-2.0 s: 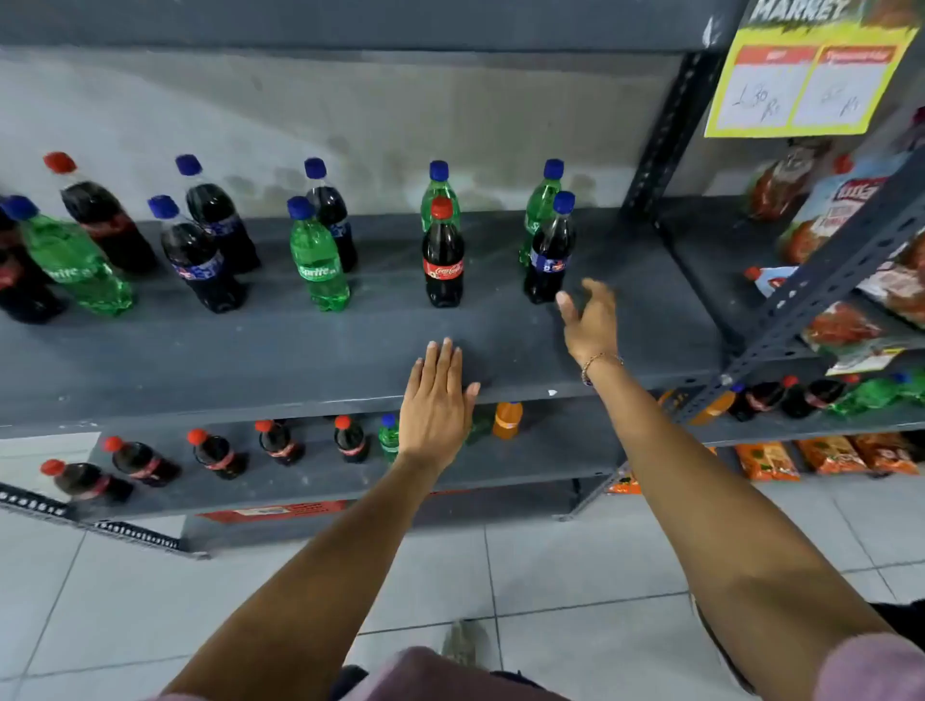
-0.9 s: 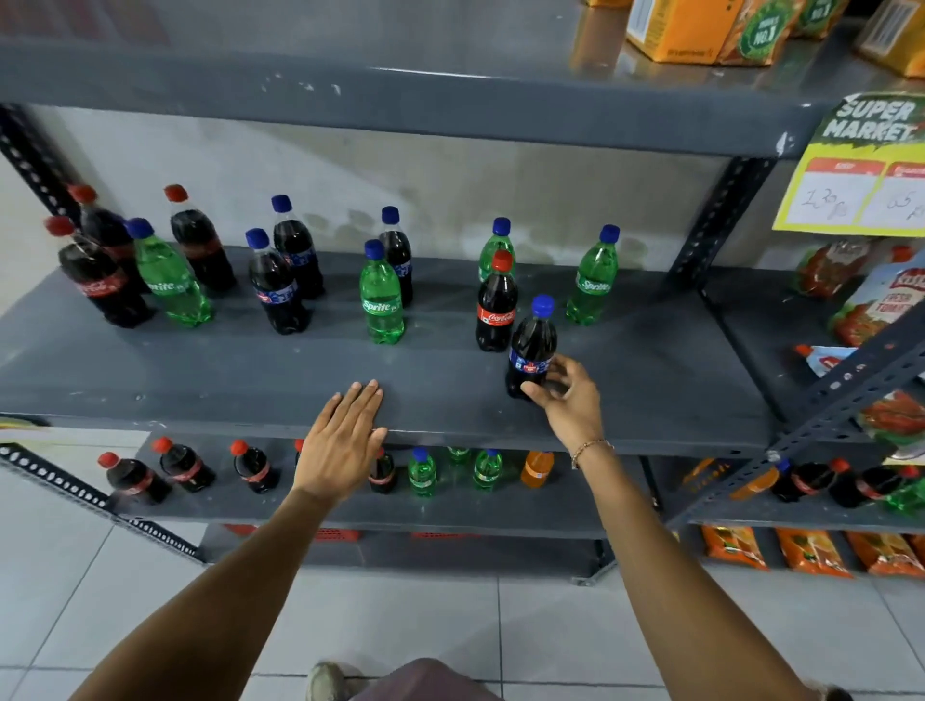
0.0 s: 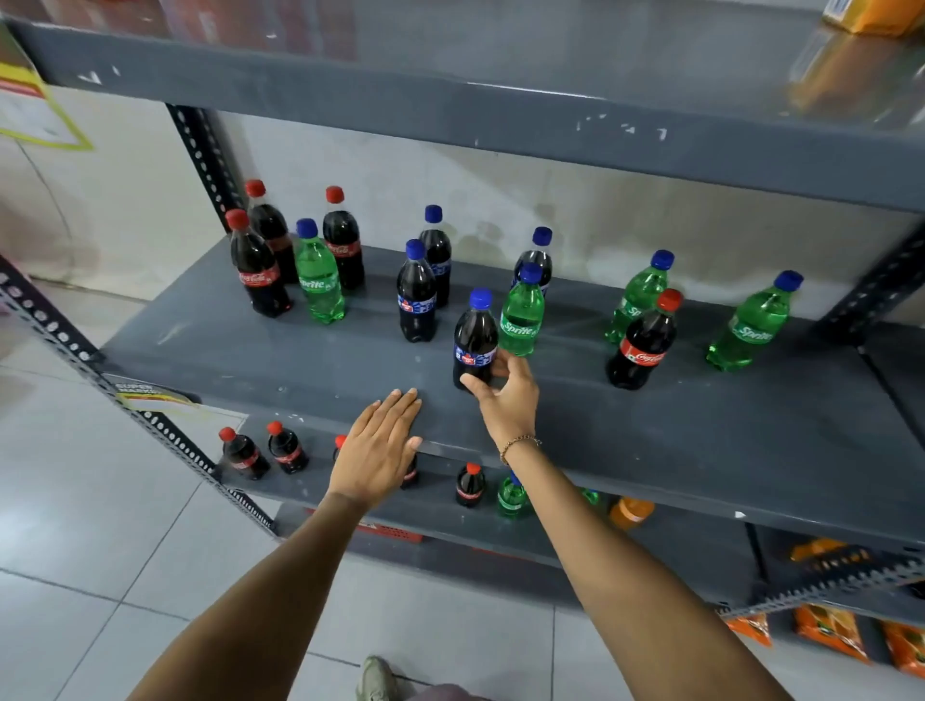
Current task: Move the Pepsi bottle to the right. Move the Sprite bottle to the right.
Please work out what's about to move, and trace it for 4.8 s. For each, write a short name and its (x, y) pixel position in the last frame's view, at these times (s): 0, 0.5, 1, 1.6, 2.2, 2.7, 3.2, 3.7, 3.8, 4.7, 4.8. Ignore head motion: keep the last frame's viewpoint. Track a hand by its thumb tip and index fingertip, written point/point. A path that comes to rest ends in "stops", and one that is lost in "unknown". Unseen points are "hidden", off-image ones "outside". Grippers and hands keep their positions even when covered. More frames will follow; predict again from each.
Pepsi bottle with blue cap: (476, 345) (471, 338) (471, 338) (471, 338) (471, 338) (471, 338) (471, 338) (475, 338) (489, 335) (514, 316) (514, 316)
green Sprite bottle: (522, 314) (522, 314) (524, 332) (673, 402) (753, 372) (745, 363) (751, 370) stops
left hand: (416, 428)/(409, 406) (413, 430)/(408, 407) (418, 426)/(409, 404) (576, 468)/(558, 440) (584, 464)/(557, 435) (581, 465)/(556, 435) (452, 435)/(429, 407) (436, 435)/(415, 407) stops
right hand: (464, 379)/(490, 354) (513, 364)/(540, 348) (510, 362)/(535, 338) (663, 435)/(685, 405) (745, 409)/(766, 383) (736, 414)/(771, 398) (533, 412)/(532, 403) (462, 371)/(485, 352) (477, 369)/(495, 348) (571, 373)/(583, 375) (607, 378)/(627, 389)

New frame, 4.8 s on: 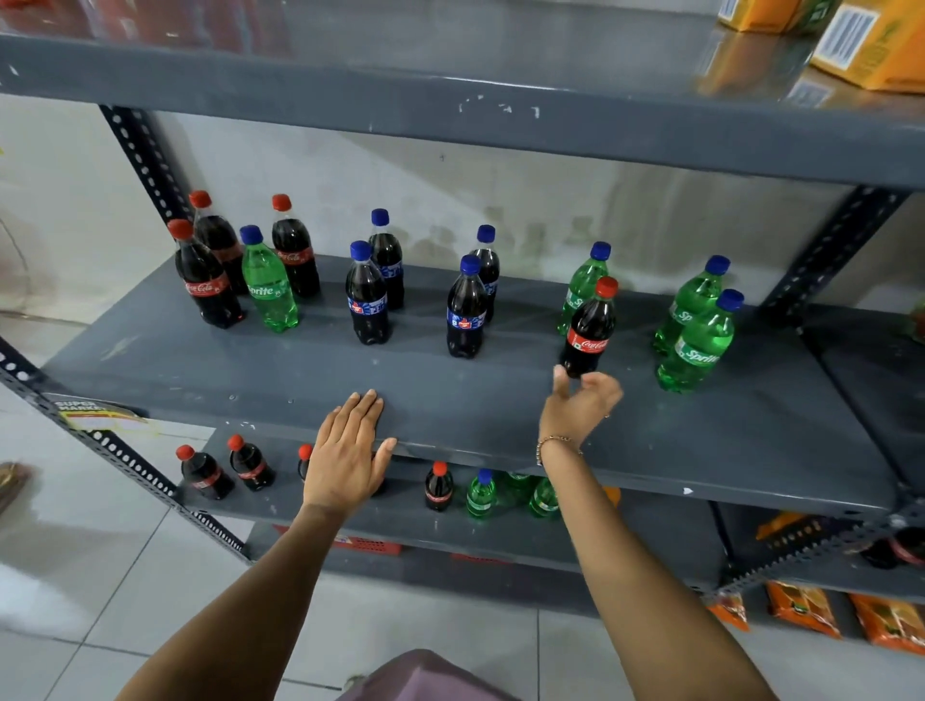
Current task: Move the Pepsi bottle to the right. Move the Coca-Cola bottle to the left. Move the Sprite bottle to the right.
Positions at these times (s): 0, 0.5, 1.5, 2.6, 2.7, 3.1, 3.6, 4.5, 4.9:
Coca-Cola bottle with red cap: (588, 334) (587, 335) (269, 330) (227, 316) stops
green Sprite bottle: (267, 283) (267, 283) (267, 283) (274, 279) (279, 282) (318, 333) (514, 369) (582, 335) (587, 332)
left hand: (390, 432)/(373, 407) (392, 436)/(374, 405) (189, 400)/(185, 378) (186, 400)/(180, 378) (186, 401)/(181, 377) (260, 421)/(256, 397) (398, 435)/(387, 410) (413, 429)/(405, 407) (288, 417)/(289, 397)
right hand: (557, 366)/(578, 376) (567, 367)/(596, 347) (244, 366)/(283, 343) (258, 314)/(287, 296) (263, 320)/(293, 298) (314, 363)/(333, 330) (505, 396)/(529, 368) (570, 373)/(611, 349) (388, 402)/(381, 387)

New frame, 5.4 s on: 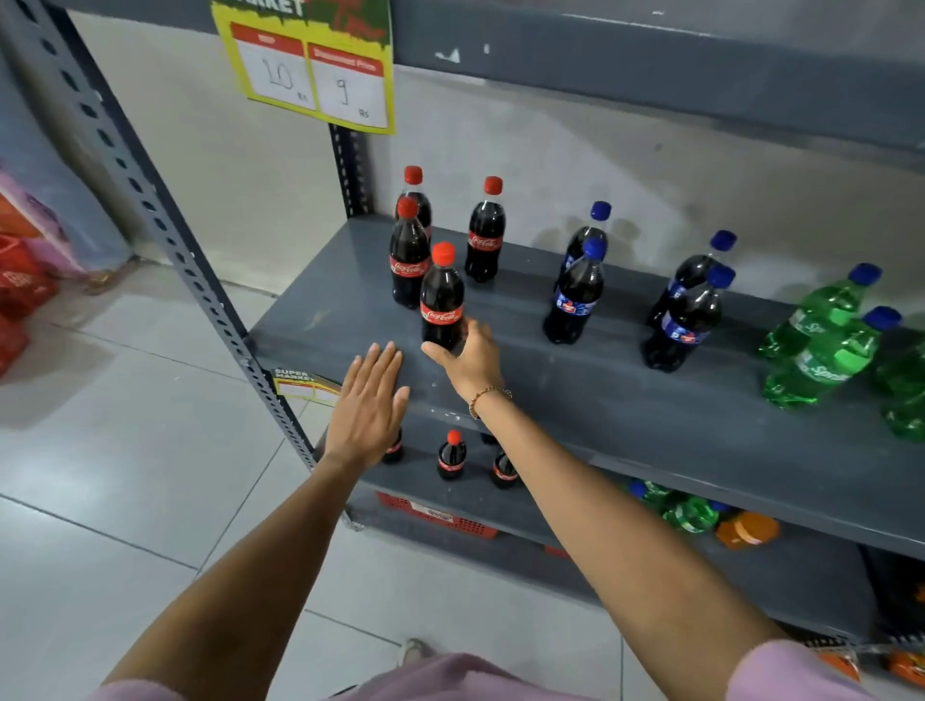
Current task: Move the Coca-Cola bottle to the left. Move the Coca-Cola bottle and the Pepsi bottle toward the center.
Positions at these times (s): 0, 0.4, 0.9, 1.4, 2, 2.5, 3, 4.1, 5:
Coca-Cola bottle with red cap: (442, 305) (454, 301) (473, 272) stops
left hand: (405, 382)/(395, 357) (403, 380)/(401, 357) (405, 379)/(404, 356) (421, 304)/(381, 273) (419, 322)/(387, 300) (487, 318)/(459, 292) (489, 321)/(446, 289) (587, 325)/(555, 304) (694, 355)/(653, 319)
right hand: (424, 347)/(455, 328) (434, 339)/(465, 328) (447, 311)/(480, 307) (454, 313)/(484, 307) (459, 327)/(493, 316) (543, 332)/(586, 310) (547, 334)/(583, 310) (668, 362)/(693, 338) (779, 391)/(828, 377)

